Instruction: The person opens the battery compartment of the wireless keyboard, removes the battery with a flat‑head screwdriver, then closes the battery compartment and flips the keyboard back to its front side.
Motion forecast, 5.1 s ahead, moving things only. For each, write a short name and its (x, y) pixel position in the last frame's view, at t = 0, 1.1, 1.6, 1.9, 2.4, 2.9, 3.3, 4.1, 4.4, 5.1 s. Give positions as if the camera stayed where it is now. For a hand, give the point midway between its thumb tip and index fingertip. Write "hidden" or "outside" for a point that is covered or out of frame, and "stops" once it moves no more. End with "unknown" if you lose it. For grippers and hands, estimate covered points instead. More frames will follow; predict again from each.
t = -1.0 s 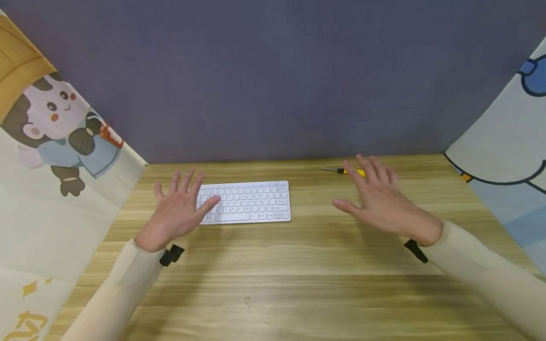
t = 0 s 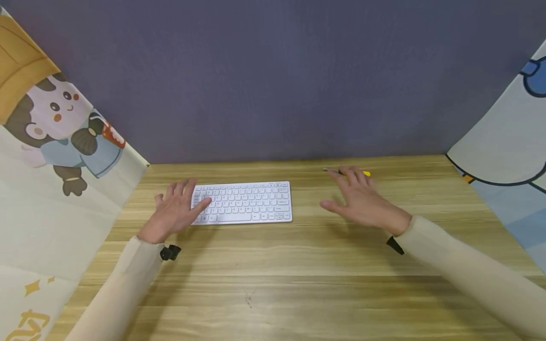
left hand: (202, 189) (199, 198) (198, 199) (197, 199) (196, 199) (196, 199) (196, 198) (194, 194) (193, 190) (188, 182)
right hand: (328, 187) (293, 205) (279, 206) (277, 205) (271, 205) (262, 205) (256, 205) (250, 204) (248, 203) (244, 199)

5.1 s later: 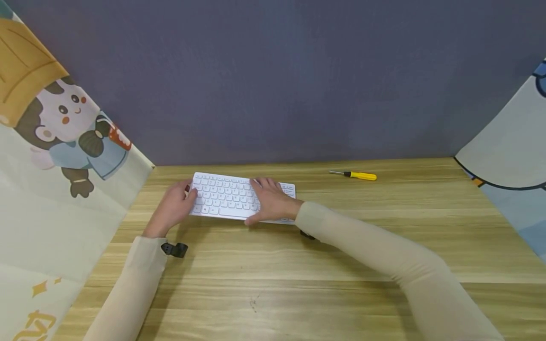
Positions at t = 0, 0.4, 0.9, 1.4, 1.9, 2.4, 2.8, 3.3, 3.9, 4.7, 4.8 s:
white wireless keyboard: (244, 199) (244, 197) (242, 192) (241, 190) (240, 188) (241, 185) (245, 185) (246, 183) (252, 181) (259, 179) (259, 179)
left hand: (193, 184) (192, 180) (189, 171) (185, 167) (184, 162) (191, 153) (197, 148) (206, 139) (220, 133) (234, 129) (236, 128)
right hand: (249, 201) (245, 198) (245, 195) (246, 193) (245, 192) (247, 190) (250, 189) (251, 189) (254, 184) (260, 173) (259, 173)

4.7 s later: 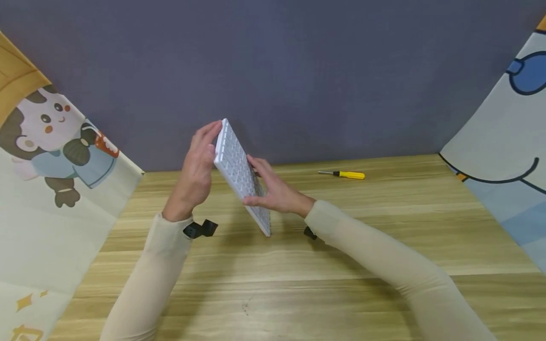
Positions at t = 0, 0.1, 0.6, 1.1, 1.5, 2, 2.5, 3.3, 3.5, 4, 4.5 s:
white wireless keyboard: (245, 181) (245, 181) (248, 180) (253, 180) (255, 180) (258, 179) (265, 180) (278, 180) (280, 182) (285, 184) (289, 189)
left hand: (219, 132) (220, 131) (227, 131) (237, 132) (242, 132) (250, 134) (263, 138) (284, 153) (287, 157) (295, 167) (302, 178)
right hand: (247, 176) (246, 175) (248, 168) (253, 161) (255, 153) (260, 145) (273, 135) (296, 138) (300, 139) (313, 144) (326, 153)

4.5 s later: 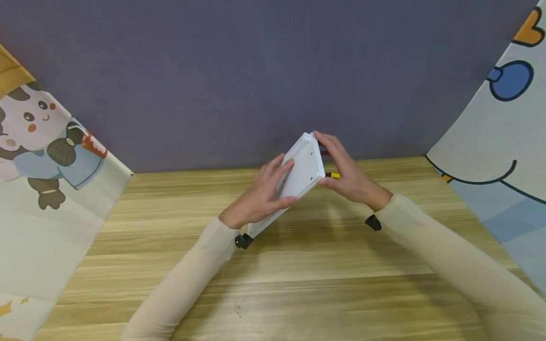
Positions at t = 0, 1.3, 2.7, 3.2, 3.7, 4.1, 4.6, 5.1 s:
white wireless keyboard: (284, 189) (289, 197) (282, 206) (279, 209) (274, 214) (271, 215) stops
small white battery cover: hidden hidden (306, 177) (306, 182) (304, 190) (303, 194) stops
left hand: (296, 179) (292, 202) (279, 209) (277, 212) (278, 216) stops
right hand: (320, 154) (335, 170) (330, 196) (328, 203) (325, 211) (322, 214) (319, 212) (317, 210)

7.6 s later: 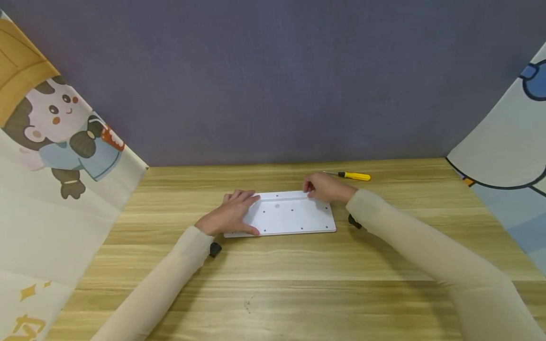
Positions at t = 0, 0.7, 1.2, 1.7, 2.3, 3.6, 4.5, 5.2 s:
small white battery cover: (308, 194) (308, 194) (308, 192) (308, 185) (307, 183) stops
right hand: (309, 196) (308, 196) (309, 194) (309, 185) (308, 182) (319, 176) (353, 176) (364, 180)

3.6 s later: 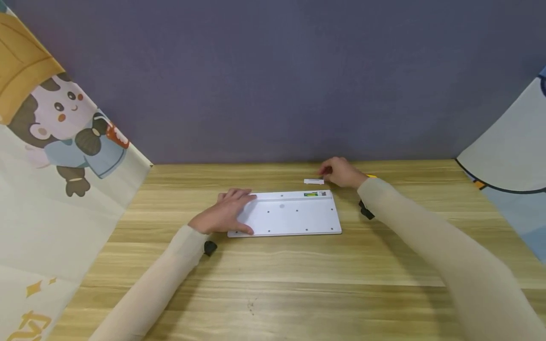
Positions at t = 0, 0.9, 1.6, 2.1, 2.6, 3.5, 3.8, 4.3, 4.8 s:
yellow-handled screwdriver: (358, 175) (356, 175) (356, 177) (358, 177) (358, 174) (357, 173) (356, 173) (354, 176) (343, 178)
right hand: (325, 176) (360, 176) (371, 181) (372, 178) (372, 173) (364, 170) (363, 168) (358, 166) (346, 163)

